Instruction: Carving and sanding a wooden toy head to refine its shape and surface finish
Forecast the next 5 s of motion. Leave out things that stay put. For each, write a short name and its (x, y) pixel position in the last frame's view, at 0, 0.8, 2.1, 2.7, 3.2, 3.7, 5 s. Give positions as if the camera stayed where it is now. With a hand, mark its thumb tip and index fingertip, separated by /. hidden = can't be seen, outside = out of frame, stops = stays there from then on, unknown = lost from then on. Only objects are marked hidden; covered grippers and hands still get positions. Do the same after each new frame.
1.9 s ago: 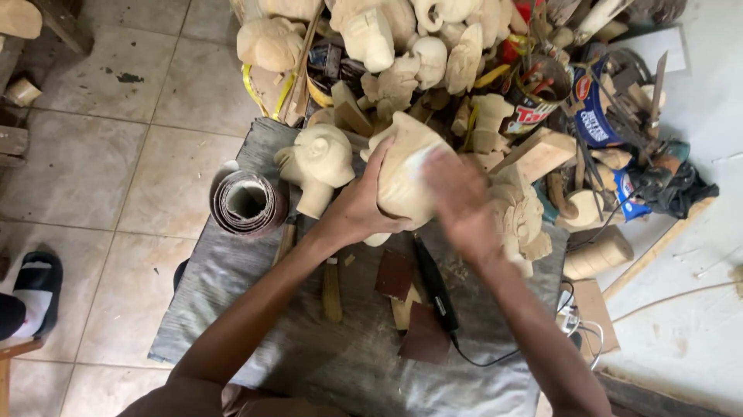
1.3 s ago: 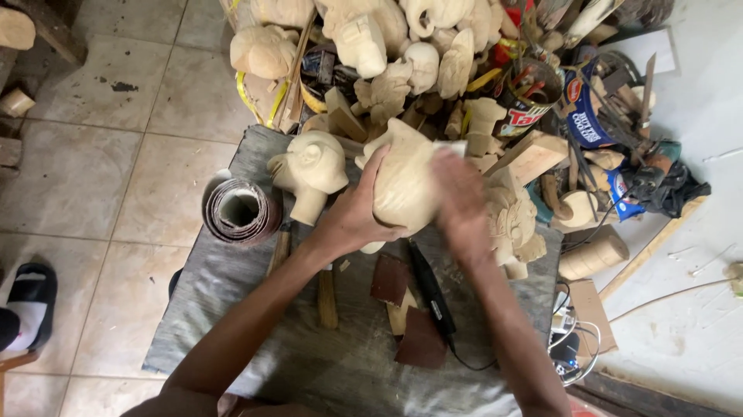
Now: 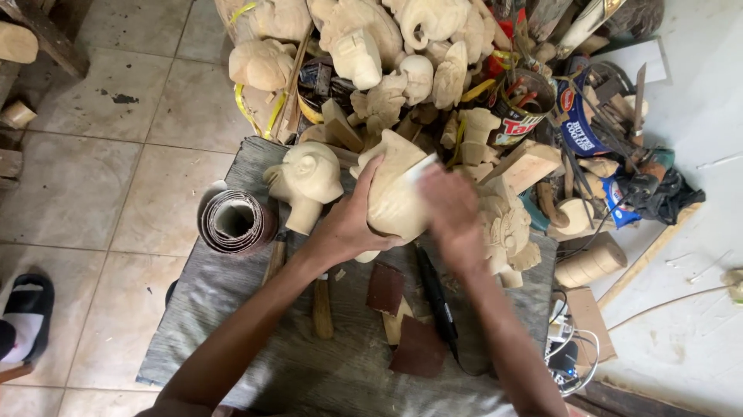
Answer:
small white folded sandpaper: (421, 170) (400, 180) (420, 165) (389, 192) (421, 169) (432, 162) (418, 174)
right hand: (418, 189)/(414, 186) (392, 216)/(376, 200) (422, 202)/(412, 185) (451, 195)/(433, 182) (418, 203)/(412, 191) (462, 201)/(444, 176) (393, 230)/(384, 216)

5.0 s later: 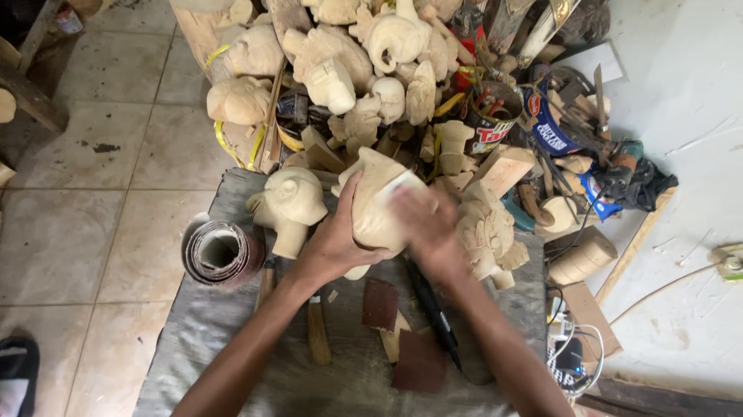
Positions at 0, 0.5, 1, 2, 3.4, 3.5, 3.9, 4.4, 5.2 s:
small white folded sandpaper: (398, 186) (410, 176) (409, 173) (374, 206) (392, 188) (373, 207) (410, 173) (386, 196) (374, 208)
right hand: (380, 244)/(369, 231) (413, 212)/(404, 199) (438, 201)/(414, 196) (423, 194)/(411, 183) (394, 224)/(386, 207) (373, 246)/(364, 233) (376, 248)/(365, 236) (398, 221)/(384, 207) (419, 202)/(409, 188)

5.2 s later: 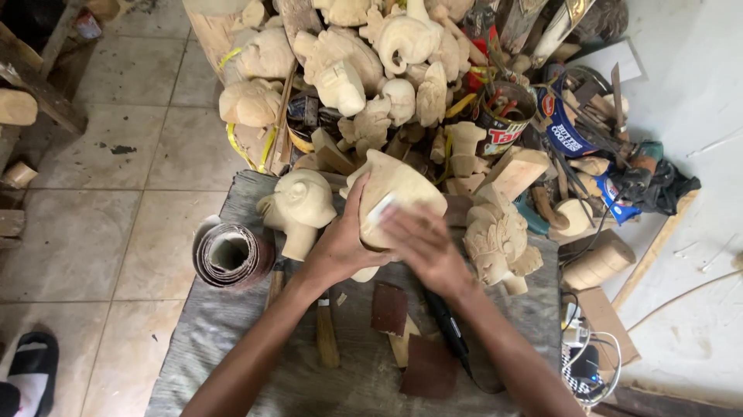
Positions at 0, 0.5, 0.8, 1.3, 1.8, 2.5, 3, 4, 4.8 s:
small white folded sandpaper: (382, 210) (411, 185) (417, 179) (403, 192) (375, 216) (415, 181) (379, 210) (411, 186) (412, 183)
right hand: (428, 203)/(418, 189) (421, 208)/(408, 198) (429, 211)/(412, 198) (431, 199)/(420, 188) (429, 198)/(417, 187) (446, 226)/(418, 214) (400, 235)/(390, 220) (410, 223)/(403, 211) (414, 224)/(404, 208)

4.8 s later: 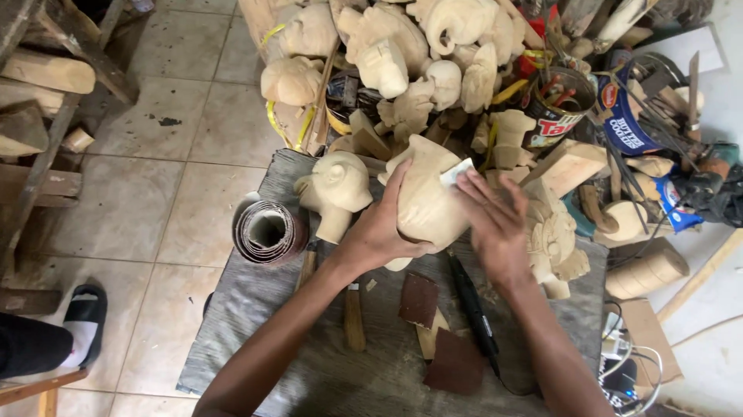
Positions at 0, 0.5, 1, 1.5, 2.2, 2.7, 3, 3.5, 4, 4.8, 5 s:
small white folded sandpaper: (456, 174) (451, 178) (417, 204) (426, 199) (444, 179) (412, 200) (410, 203) (446, 171) (457, 165) (427, 192) (421, 197)
right hand: (455, 217)/(445, 200) (439, 222)/(428, 209) (423, 242)/(408, 229) (443, 228)/(435, 217) (452, 212)/(441, 199) (475, 217)/(457, 197) (474, 189)/(462, 176) (446, 216)/(438, 194) (487, 220)/(470, 190) (438, 225)/(428, 210) (444, 210)/(437, 195)

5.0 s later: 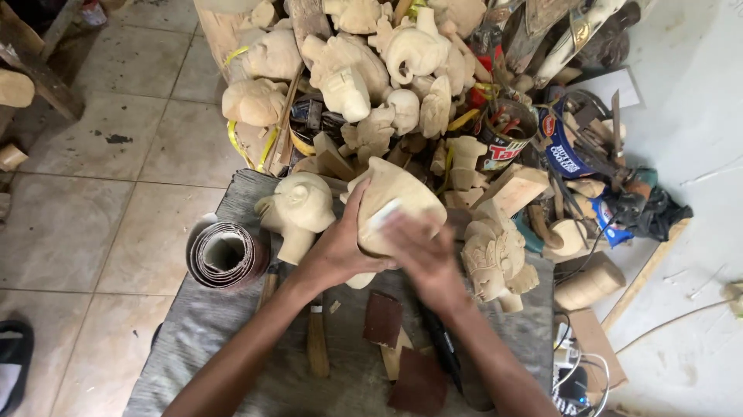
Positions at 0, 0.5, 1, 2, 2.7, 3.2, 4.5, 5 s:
carved wooden toy head: (394, 211) (391, 214) (397, 226) (387, 231) (396, 230) (395, 232) stops
small white folded sandpaper: (384, 215) (417, 194) (435, 202) (425, 212) (423, 210) hidden hidden hidden
left hand: (405, 258)/(371, 162) (409, 262)/(371, 169) (404, 253)/(377, 171) (392, 228)/(375, 170) (415, 223)/(400, 172) (415, 224)/(400, 173) (412, 230)/(402, 181) (413, 229)/(401, 186)
right hand: (406, 227)/(399, 213) (423, 224)/(410, 209) (444, 223)/(433, 203) (437, 231)/(430, 211) (428, 238)/(423, 214) (429, 244)/(423, 220) (433, 242)/(429, 216) (425, 251)/(422, 221)

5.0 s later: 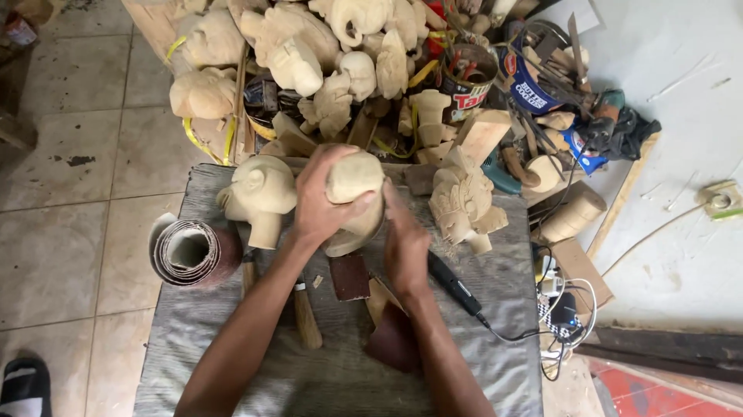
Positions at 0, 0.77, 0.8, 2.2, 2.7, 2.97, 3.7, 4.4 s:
left hand: (373, 192)/(353, 152) (346, 184)/(327, 145) (347, 184)/(328, 144) (375, 180)/(368, 159) (362, 171)/(348, 151) stops
right hand: (392, 212)/(384, 184) (394, 189)/(384, 164) (393, 190)/(385, 166) (396, 181)/(386, 170) (392, 182)/(381, 160) (385, 187)/(376, 162) (393, 187)/(385, 170) (407, 197)/(393, 183)

